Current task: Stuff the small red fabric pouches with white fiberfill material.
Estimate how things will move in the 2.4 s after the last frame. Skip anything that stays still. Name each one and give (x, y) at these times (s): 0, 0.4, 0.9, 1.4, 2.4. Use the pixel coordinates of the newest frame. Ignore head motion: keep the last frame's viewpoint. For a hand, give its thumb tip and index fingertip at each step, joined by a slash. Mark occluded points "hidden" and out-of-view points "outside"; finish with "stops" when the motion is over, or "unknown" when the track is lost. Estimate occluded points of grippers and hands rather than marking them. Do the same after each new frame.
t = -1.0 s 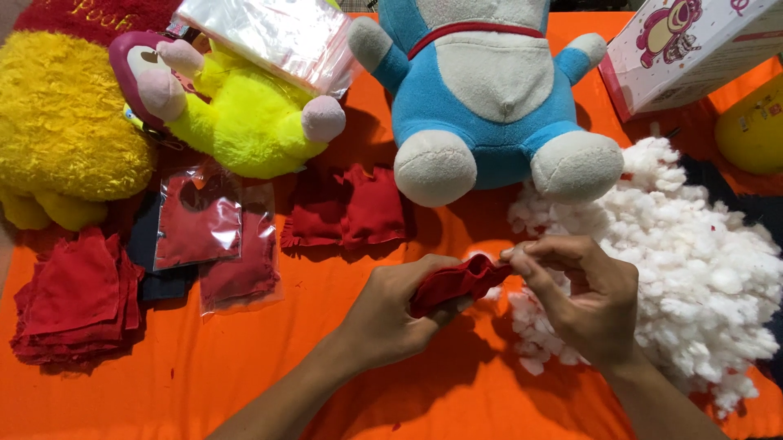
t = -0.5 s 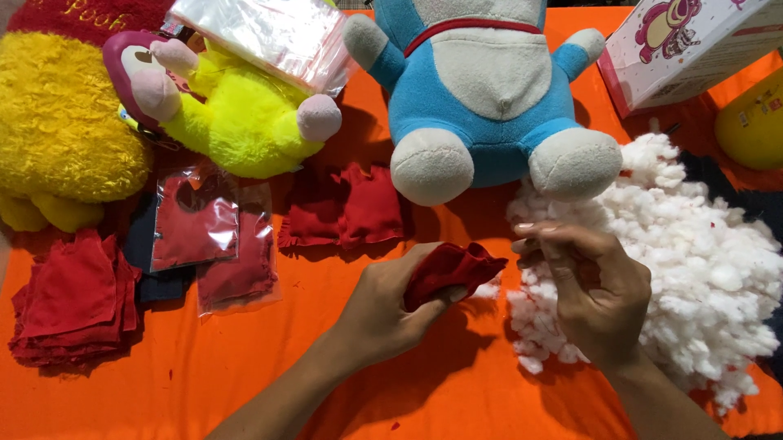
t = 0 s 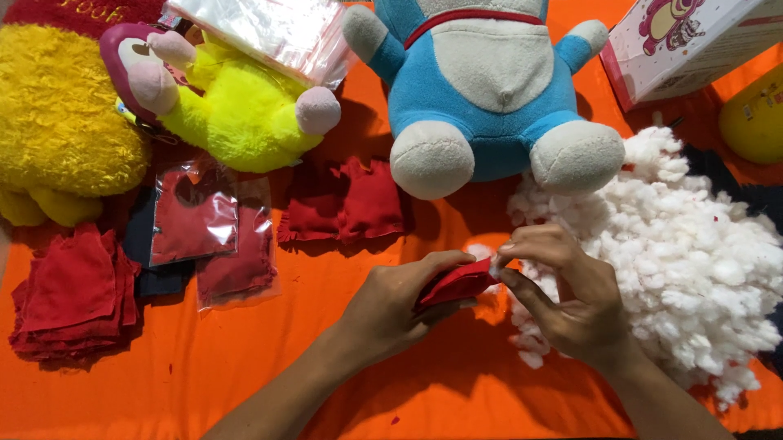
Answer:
small red fabric pouch: (458, 284) (462, 290) (465, 294) (459, 296) (468, 304)
left hand: (471, 311)/(469, 255) (465, 308)/(473, 265) (462, 309)/(479, 273) (455, 312)/(481, 279) (473, 328)/(473, 312)
right hand: (499, 277)/(505, 252) (480, 314)/(483, 295) (472, 323)/(462, 296) (475, 322)/(474, 305) (481, 343)/(467, 318)

